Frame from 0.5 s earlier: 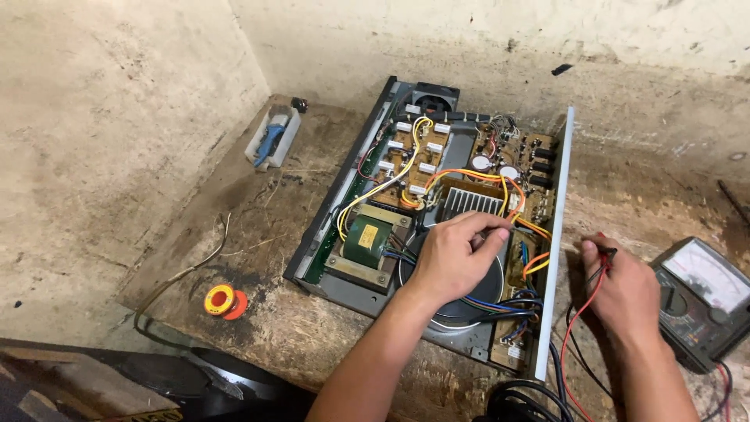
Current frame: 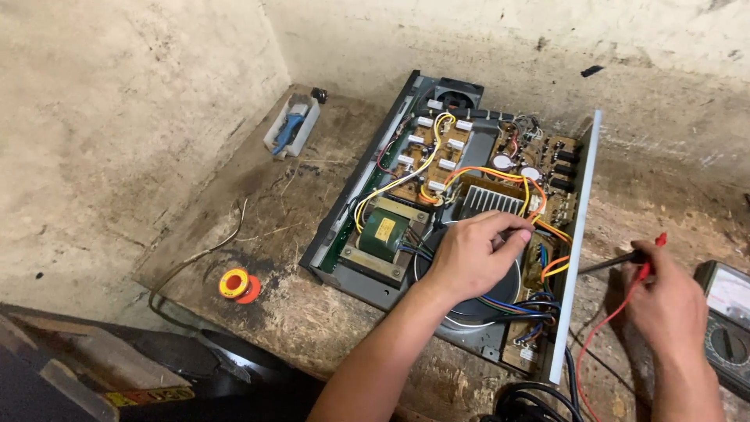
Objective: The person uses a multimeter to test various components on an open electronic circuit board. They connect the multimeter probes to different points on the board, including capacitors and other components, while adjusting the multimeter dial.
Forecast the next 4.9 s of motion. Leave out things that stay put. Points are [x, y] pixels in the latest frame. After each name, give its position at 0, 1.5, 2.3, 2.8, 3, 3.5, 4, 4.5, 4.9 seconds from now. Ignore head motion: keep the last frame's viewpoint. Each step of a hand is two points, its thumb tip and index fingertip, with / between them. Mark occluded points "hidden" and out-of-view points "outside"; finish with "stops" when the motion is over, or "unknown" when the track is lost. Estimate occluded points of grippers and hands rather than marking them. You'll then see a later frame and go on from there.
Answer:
red and black multimeter probes: [646, 260] [609, 254] [607, 254] [609, 248] stops
left hand: [525, 235]/[528, 228] [529, 240]/[531, 232] [531, 240]/[533, 232] [491, 101]/[494, 93] [468, 114]/[466, 105] [466, 100]/[447, 107] [441, 102]/[449, 96] [439, 101]/[445, 88] [439, 102]/[446, 89]
right hand: [634, 272]/[640, 244] [600, 271]/[601, 240] [608, 274]/[595, 239] [605, 264]/[591, 239] stops

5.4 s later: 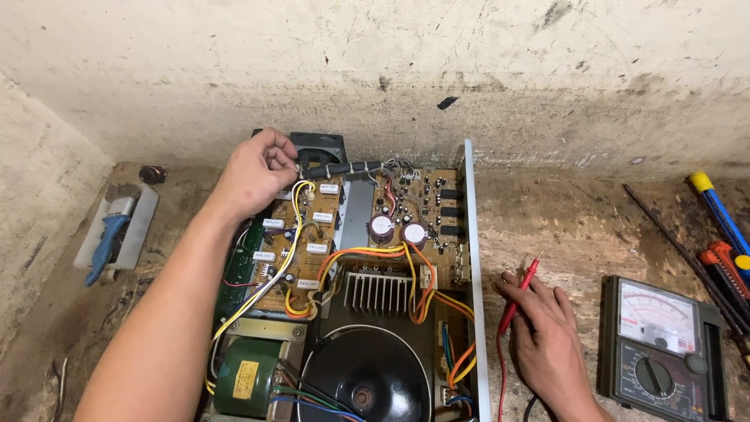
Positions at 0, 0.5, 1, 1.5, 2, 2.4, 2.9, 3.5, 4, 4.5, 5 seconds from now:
analog multimeter: [660, 349] [660, 349] [660, 349] [660, 349] [660, 349] [660, 349] [660, 349] outside outside outside [78, 275]
red and black multimeter probes: [518, 295] [518, 296] [520, 296] [554, 286] [527, 292] [582, 273] [607, 373] outside outside outside [48, 20]
left hand: [288, 174]/[294, 159] [294, 168]/[291, 163] [296, 149]/[285, 156] [324, 178]/[309, 174] [319, 174]/[308, 174] [301, 162]/[293, 162] outside unknown
right hand: [520, 317]/[501, 284] [520, 317]/[501, 286] [520, 315]/[502, 284] [531, 311]/[547, 269] [535, 319]/[516, 279] [571, 300]/[569, 263] unknown

